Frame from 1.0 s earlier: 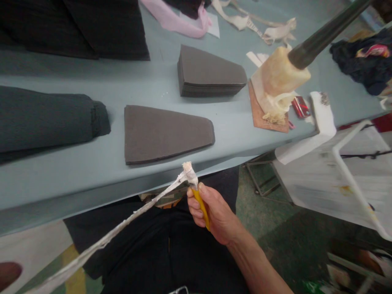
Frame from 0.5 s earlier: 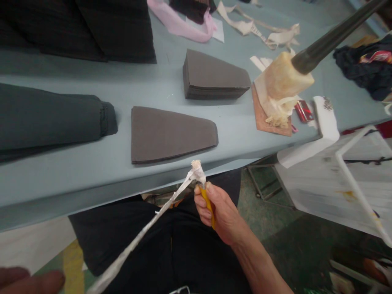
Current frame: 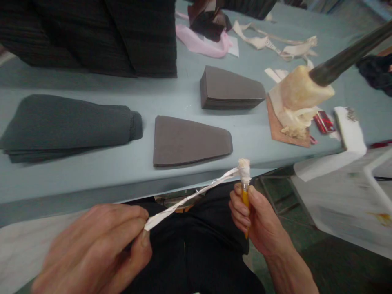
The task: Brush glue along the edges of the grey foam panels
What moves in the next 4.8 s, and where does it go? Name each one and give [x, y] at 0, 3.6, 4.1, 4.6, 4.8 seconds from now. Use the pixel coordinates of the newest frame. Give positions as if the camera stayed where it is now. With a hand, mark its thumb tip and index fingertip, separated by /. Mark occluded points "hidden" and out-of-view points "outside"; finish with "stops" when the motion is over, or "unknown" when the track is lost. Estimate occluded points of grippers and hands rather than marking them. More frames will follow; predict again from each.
yellow-handled glue brush: [246, 194] [247, 202] [253, 208] [240, 219] [241, 222]
white tape strip: [191, 197] hidden hidden [202, 190] [198, 198]
right hand: [247, 186]/[236, 198] [252, 193]/[238, 206] [258, 196]/[243, 212] [243, 208]/[230, 227] [245, 212]/[235, 232]

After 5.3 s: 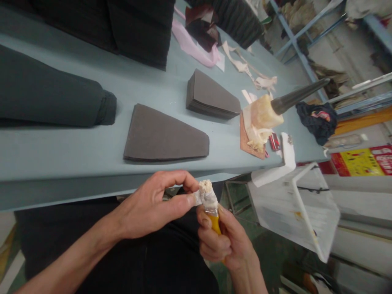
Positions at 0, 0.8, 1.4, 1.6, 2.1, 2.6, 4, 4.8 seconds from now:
yellow-handled glue brush: [214, 217] [209, 213] [206, 212] [205, 210] [201, 209] [196, 206] [194, 204] [194, 203]
white tape strip: [192, 198] [189, 196] [188, 198] [188, 197] [185, 197] [182, 197] stops
left hand: [193, 197]/[194, 201] [190, 197]/[185, 206] [188, 198]/[188, 210] [189, 197]/[190, 210] [184, 199]/[184, 210] [182, 199]/[186, 209] [184, 199]/[185, 207] [184, 199]/[184, 204]
right hand: [218, 205]/[209, 230] [212, 200]/[203, 221] [211, 200]/[198, 220] [210, 199]/[196, 220] [206, 200]/[190, 216] [198, 199]/[188, 213] [195, 202]/[187, 217] [188, 203]/[188, 215]

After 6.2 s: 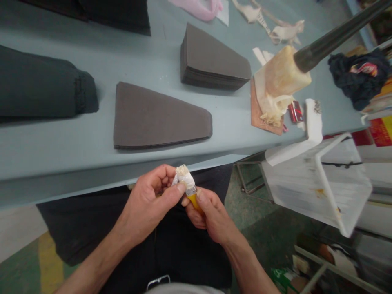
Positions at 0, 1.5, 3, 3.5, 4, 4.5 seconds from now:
white tape strip: [176, 180] [177, 179] [174, 176] [160, 190] [160, 195] [184, 202]
left hand: [187, 183]/[182, 188] [180, 175]/[173, 185] [173, 179]/[173, 185] [165, 196]/[156, 205] [163, 199]/[158, 209] [187, 202]/[188, 216]
right hand: [198, 190]/[182, 206] [186, 192]/[175, 205] [199, 182]/[182, 201] stops

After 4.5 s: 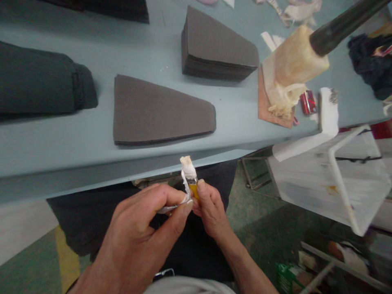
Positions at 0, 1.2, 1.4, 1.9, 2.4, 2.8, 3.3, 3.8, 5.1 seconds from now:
yellow-handled glue brush: [193, 185] [191, 189] [189, 189] [195, 185] [190, 188] [185, 188] [183, 184] [178, 184] [174, 183]
white tape strip: [186, 198] [172, 190] [169, 188] [165, 186] [168, 187] [168, 189] [167, 187] [162, 193] [154, 187]
left hand: [188, 199]/[190, 213] [159, 205]/[159, 219] [154, 201]/[155, 212] [165, 192]/[164, 195] [162, 197]/[160, 206] [161, 200]/[160, 212] [165, 191]/[167, 202] [167, 190]/[169, 194] [159, 184]/[155, 194]
right hand: [200, 179]/[190, 201] [187, 190]/[190, 201] [188, 189]/[191, 201] [192, 186]/[195, 197] [181, 191]/[184, 200] [174, 192]/[172, 199] [172, 187]/[169, 193] [173, 187]/[167, 181] [168, 190]/[174, 204]

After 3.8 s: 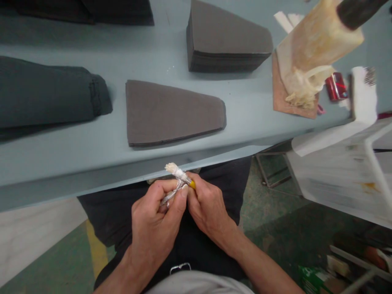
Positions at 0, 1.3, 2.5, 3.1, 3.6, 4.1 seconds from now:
yellow-handled glue brush: [189, 182] [185, 182] [183, 181] [182, 180] [181, 179] [181, 191]
white tape strip: [174, 191] [166, 185] [164, 175] [165, 186] [162, 198] [172, 177]
left hand: [179, 188]/[181, 192] [171, 183]/[167, 192] [175, 175]/[169, 180] [164, 165]/[178, 177] [183, 181]/[180, 183] [181, 186]/[178, 190]
right hand: [185, 185]/[179, 179] [180, 188]/[186, 202] [182, 173]/[181, 200] [183, 177]/[182, 196] [178, 179]/[180, 196] [187, 186]/[184, 210]

